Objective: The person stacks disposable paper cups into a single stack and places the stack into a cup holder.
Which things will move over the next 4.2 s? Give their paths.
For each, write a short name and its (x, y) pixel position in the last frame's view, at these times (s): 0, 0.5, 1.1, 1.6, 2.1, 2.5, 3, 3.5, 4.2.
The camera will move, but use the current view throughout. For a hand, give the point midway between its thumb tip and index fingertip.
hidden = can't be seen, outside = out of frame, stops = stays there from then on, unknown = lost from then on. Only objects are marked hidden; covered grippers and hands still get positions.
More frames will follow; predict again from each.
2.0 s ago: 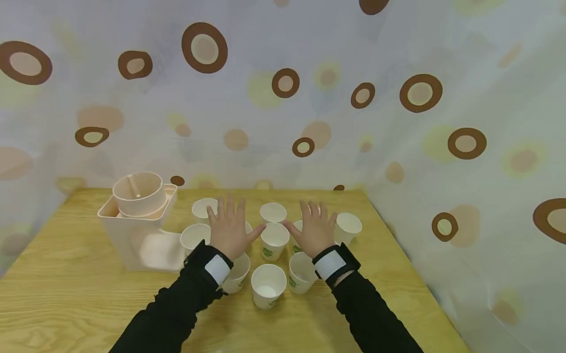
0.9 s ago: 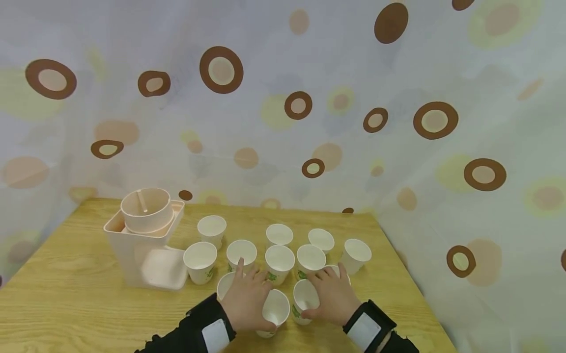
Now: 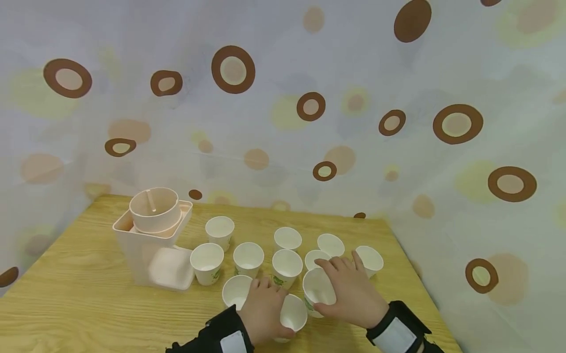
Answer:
white paper cup with green logo: (317, 290) (323, 287) (311, 290) (306, 296) (307, 297) (307, 299) stops
left hand: (296, 311) (304, 305) (305, 306) (307, 304) (310, 304) (312, 303) (309, 301) stops
right hand: (319, 279) (324, 276) (312, 281) (309, 286) (310, 288) stops

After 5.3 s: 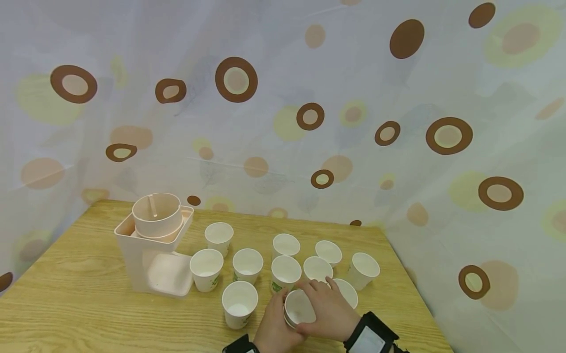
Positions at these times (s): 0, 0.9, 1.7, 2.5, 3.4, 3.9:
right hand: (303, 300) (303, 300) (342, 280) (341, 287) (349, 280) (338, 277)

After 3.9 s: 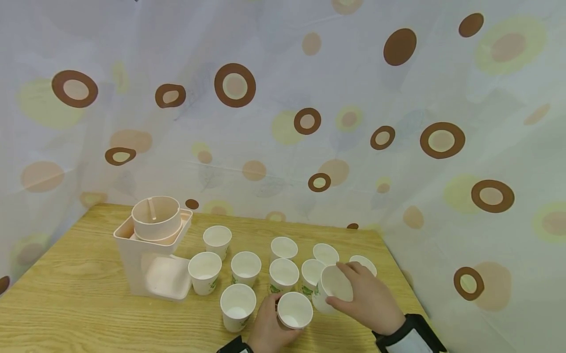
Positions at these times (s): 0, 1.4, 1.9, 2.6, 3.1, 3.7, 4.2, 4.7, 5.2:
white paper cup with green logo: (333, 288) (309, 290) (302, 294) (297, 300) (294, 301) (293, 305) (293, 306) stops
right hand: (335, 278) (310, 281) (304, 284) (298, 290) (296, 292) (295, 297) (294, 300) (294, 302) (319, 266)

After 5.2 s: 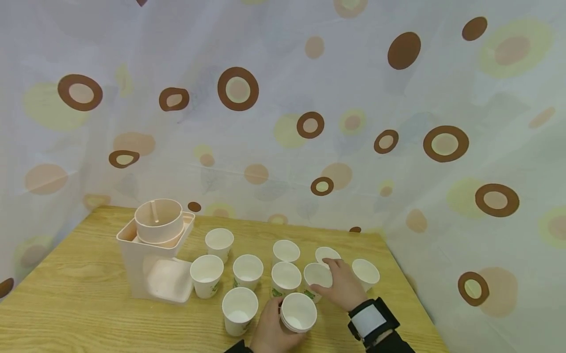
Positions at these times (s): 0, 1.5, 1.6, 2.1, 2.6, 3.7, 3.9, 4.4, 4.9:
white paper cup with green logo: (317, 280) (338, 295) (339, 295) (340, 289) (329, 285) (310, 289) (308, 291) (304, 295) (302, 299)
right hand: (321, 270) (342, 277) (343, 277) (343, 272) (331, 268) (313, 273) (311, 275) (307, 280) (305, 284)

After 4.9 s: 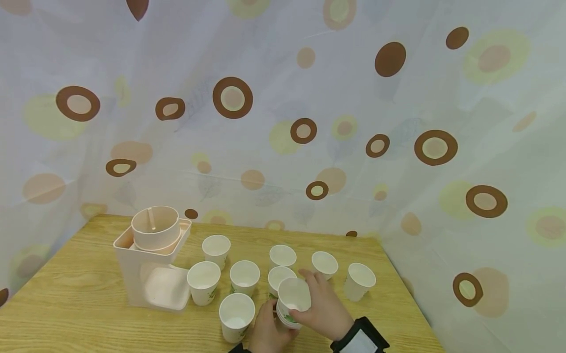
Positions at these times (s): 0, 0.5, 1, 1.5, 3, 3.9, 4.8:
white paper cup with green logo: (359, 280) (359, 280) (359, 280) (359, 280) (355, 280) (350, 283) (340, 278)
right hand: (300, 287) (300, 291) (299, 295) (298, 298) (365, 263) (357, 272) (347, 265)

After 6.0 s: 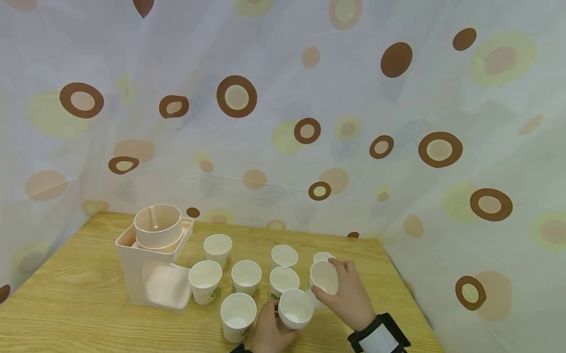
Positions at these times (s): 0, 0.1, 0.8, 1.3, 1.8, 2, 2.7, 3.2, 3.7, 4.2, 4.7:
white paper cup with green logo: (323, 281) (320, 282) (306, 284) (302, 287) (299, 292) (299, 294) (297, 300) (295, 303) stops
right hand: (324, 269) (322, 270) (309, 271) (305, 275) (302, 282) (302, 284) (299, 291) (296, 297) (296, 298) (296, 299) (308, 274)

